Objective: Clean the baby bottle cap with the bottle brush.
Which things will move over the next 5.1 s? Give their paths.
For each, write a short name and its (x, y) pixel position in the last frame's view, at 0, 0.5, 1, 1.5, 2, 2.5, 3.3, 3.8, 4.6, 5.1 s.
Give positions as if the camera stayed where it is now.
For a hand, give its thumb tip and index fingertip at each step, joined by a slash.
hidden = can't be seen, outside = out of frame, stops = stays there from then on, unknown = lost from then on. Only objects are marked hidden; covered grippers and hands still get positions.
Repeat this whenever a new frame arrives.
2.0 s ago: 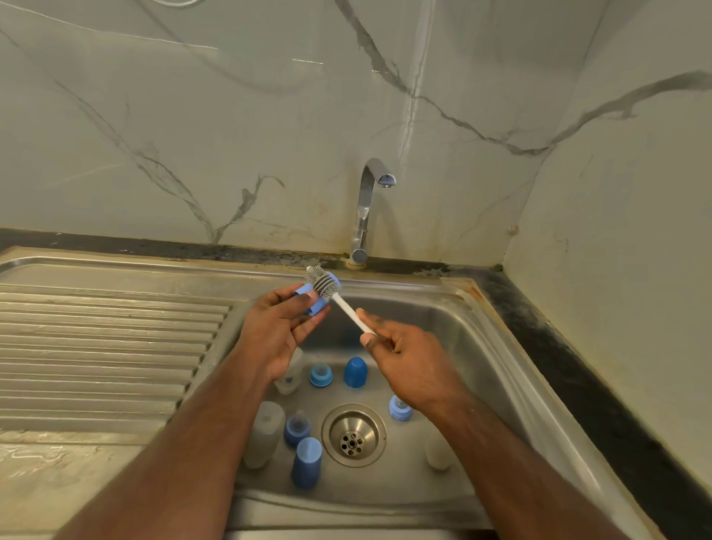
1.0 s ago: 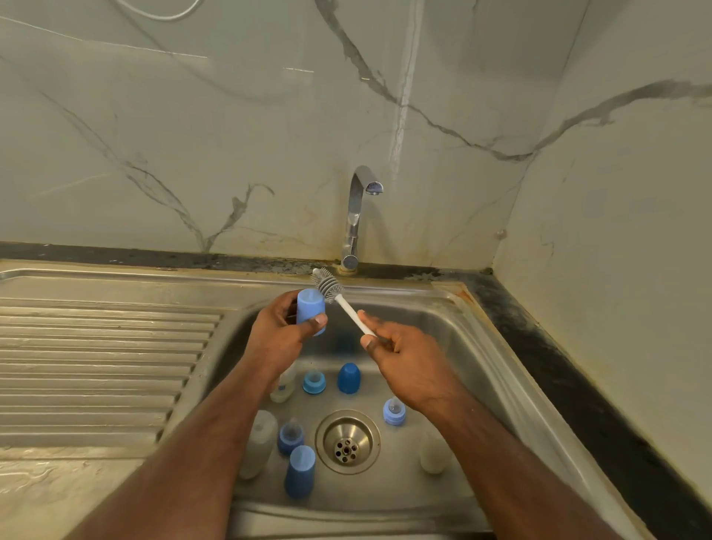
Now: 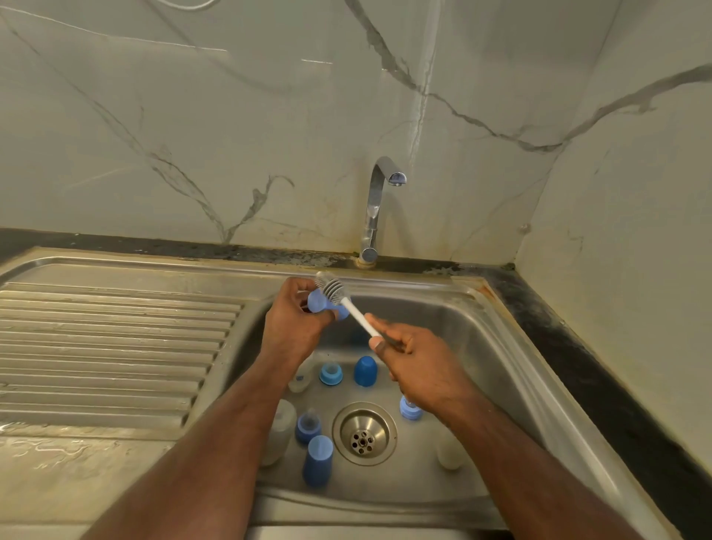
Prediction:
white bottle brush with grey bristles: (354, 311) (362, 305) (356, 304) (367, 300) (372, 301) (376, 306) (357, 313) (366, 311) (414, 290) (452, 297)
light blue bottle cap: (326, 303) (327, 298) (331, 295) (333, 291) (337, 293) (344, 303) (338, 311) (330, 296) (368, 322) (485, 393)
left hand: (340, 311)/(317, 291) (340, 305)/(311, 290) (334, 305)/(319, 285) (331, 297)/(317, 286) (330, 298)/(317, 286) (336, 314)/(328, 285) (338, 312)/(332, 293) (322, 311)/(322, 279) (353, 324)/(344, 296) (434, 384)/(445, 357)
right hand: (373, 334)/(368, 306) (378, 330)/(374, 302) (375, 331)/(372, 302) (382, 323)/(380, 295) (387, 323)/(385, 295) (389, 326)/(387, 301) (378, 330)/(373, 302) (381, 333)/(377, 308) (431, 312)/(427, 289) (464, 319)/(459, 292)

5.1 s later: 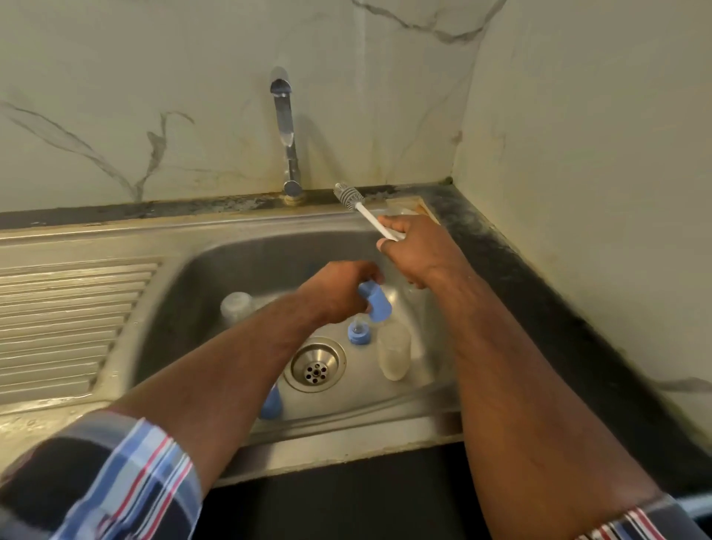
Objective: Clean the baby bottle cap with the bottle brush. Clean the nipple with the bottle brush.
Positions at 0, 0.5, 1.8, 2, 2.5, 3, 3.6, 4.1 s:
white bottle brush with grey bristles: (369, 216) (372, 223) (350, 233) (310, 245) (281, 252) (282, 253) (278, 249) (278, 247)
light blue bottle cap: (376, 301) (416, 323) (406, 334) (406, 334) hidden hidden hidden hidden
clear nipple with light blue ring: (359, 331) (359, 331) (341, 279) (289, 255) (262, 257) (247, 248) (243, 248) (220, 232)
left hand: (366, 306)/(375, 280) (390, 318)/(410, 308) (336, 273)/(339, 270) (285, 247)/(286, 244) (267, 260)/(262, 252) (247, 247)/(243, 237) (236, 240)/(238, 227) (214, 233)/(215, 230)
right hand: (382, 237)/(378, 211) (385, 238)/(383, 215) (363, 249)/(359, 222) (329, 259)/(320, 235) (300, 269)/(293, 243) (304, 271)/(297, 249) (298, 267)/(294, 241) (292, 265)/(291, 236)

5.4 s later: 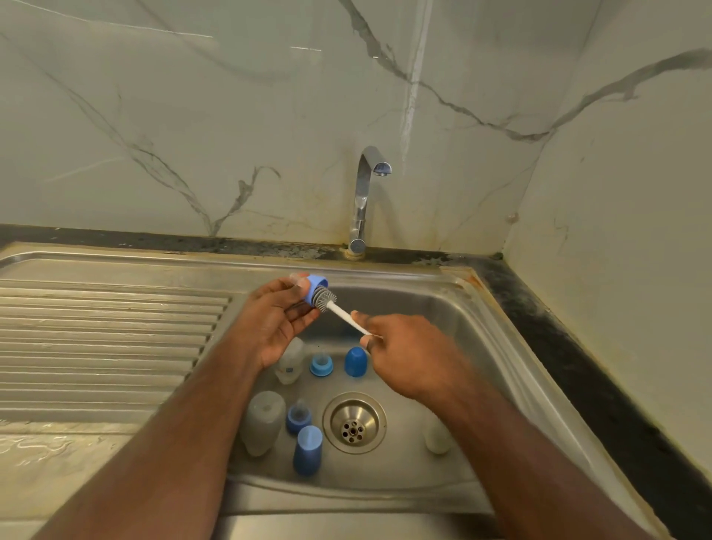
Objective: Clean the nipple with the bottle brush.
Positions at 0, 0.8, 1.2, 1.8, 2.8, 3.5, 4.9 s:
white bottle brush with grey bristles: (342, 314) (356, 317) (346, 303) (352, 302) (356, 299) (347, 305) (346, 313)
left hand: (305, 283)/(311, 279) (302, 289)/(302, 277) (312, 301)/(319, 286) (303, 294)/(308, 278) (303, 288)/(311, 278) (295, 280)/(303, 277) (296, 283)/(300, 272)
right hand: (366, 331)/(353, 303) (381, 333)/(367, 313) (369, 322)/(361, 292) (372, 323)/(365, 298) (375, 322)/(366, 296) (365, 328)/(356, 303) (368, 327)/(356, 306)

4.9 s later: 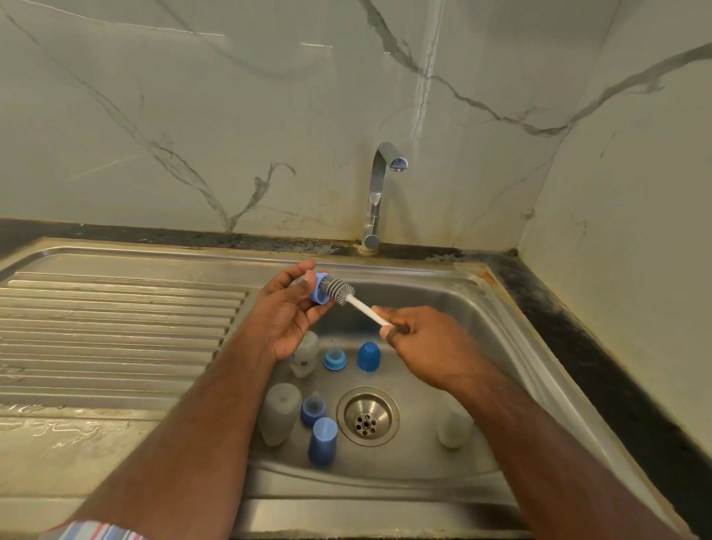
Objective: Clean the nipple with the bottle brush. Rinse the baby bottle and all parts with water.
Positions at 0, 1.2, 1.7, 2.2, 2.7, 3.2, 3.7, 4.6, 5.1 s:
white bottle brush with grey bristles: (362, 307) (369, 287) (350, 296) (404, 271) (574, 344) (579, 340) (571, 331) (571, 329) (601, 364)
clear nipple with light blue ring: (317, 288) (326, 290) (321, 289) (353, 294) (452, 360) (457, 369) (459, 363) (455, 358) (447, 370)
left hand: (312, 277)/(315, 267) (324, 281)/(327, 275) (312, 267)/(325, 271) (352, 277)/(350, 280) (455, 372)/(446, 345) (453, 363)/(456, 355) (453, 361)/(458, 352) (461, 358)/(448, 351) (314, 326)/(311, 312)
right hand: (383, 321)/(372, 300) (383, 312)/(380, 285) (367, 318)/(366, 287) (425, 296)/(414, 283) (599, 383)/(592, 372) (602, 367)/(609, 360) (584, 362)/(580, 349) (579, 360)/(577, 340) (442, 312)/(446, 291)

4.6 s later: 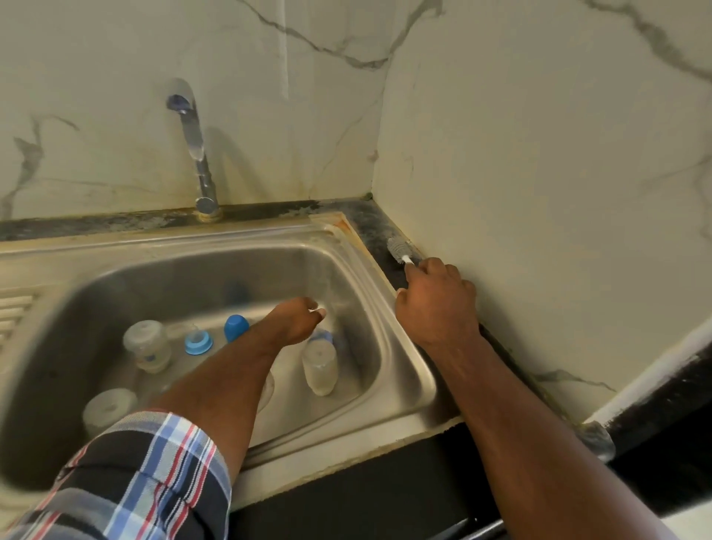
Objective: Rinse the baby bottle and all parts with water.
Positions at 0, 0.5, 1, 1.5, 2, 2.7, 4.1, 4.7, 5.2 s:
white bottle brush with grey bristles: (408, 262) (430, 288) stops
clear nipple with light blue ring: (319, 312) (311, 325) (302, 339) stops
small clear baby bottle with blue print: (147, 345) (147, 345) (150, 348) (174, 269) (183, 250) (201, 236) (207, 259) (198, 238) (196, 244)
chrome faucet lever handle: (205, 197) (205, 197) (205, 197) (187, 197) (163, 193) stops
left hand: (323, 310)/(314, 306) (140, 316)/(136, 301) (155, 342)/(154, 308) (150, 260)/(147, 257) (161, 260)/(191, 267) (193, 252)/(190, 237) (173, 251)/(183, 251) (194, 248)/(197, 229) (183, 249)/(191, 234)
right hand: (410, 290)/(411, 271) (274, 271)/(281, 248) (200, 239)/(211, 211) (189, 217)/(191, 185) (186, 262)/(196, 246) (192, 243)/(207, 226) (184, 238)/(204, 224) (195, 202)/(218, 205) (177, 195)/(204, 199)

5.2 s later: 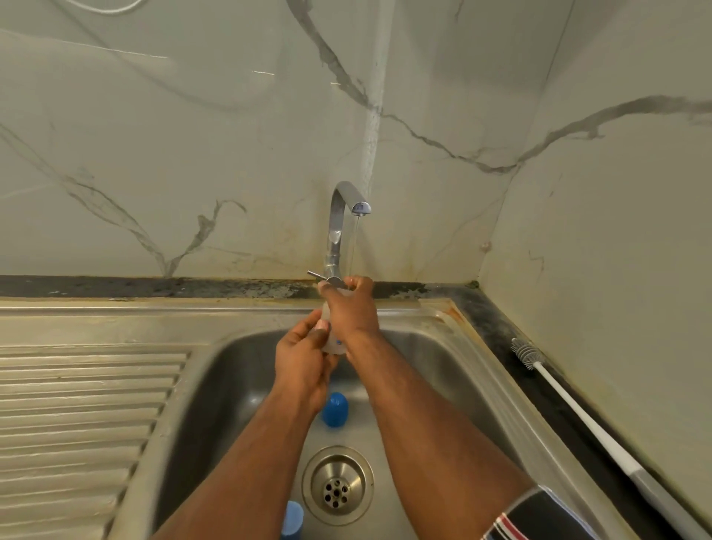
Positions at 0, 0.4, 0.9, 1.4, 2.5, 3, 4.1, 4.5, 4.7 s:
small clear baby bottle with blue print: (335, 325) (339, 324) (338, 311) (338, 326) (338, 331) (342, 325) (344, 329) (349, 317) (341, 311)
left hand: (321, 328)/(328, 313) (307, 323)/(316, 325) (311, 325)/(321, 330) (353, 344)/(338, 296) (339, 333)/(338, 308) (338, 340)/(318, 297) (312, 319)/(324, 316) (352, 332)/(343, 304) (327, 321)/(331, 301)
right hand: (323, 277)/(340, 280) (324, 295)/(337, 297) (327, 285)/(346, 279) (340, 284)/(348, 307) (340, 311)/(359, 307) (326, 308)/(336, 313) (329, 313)/(352, 288) (369, 278)/(349, 303) (331, 294)/(342, 293)

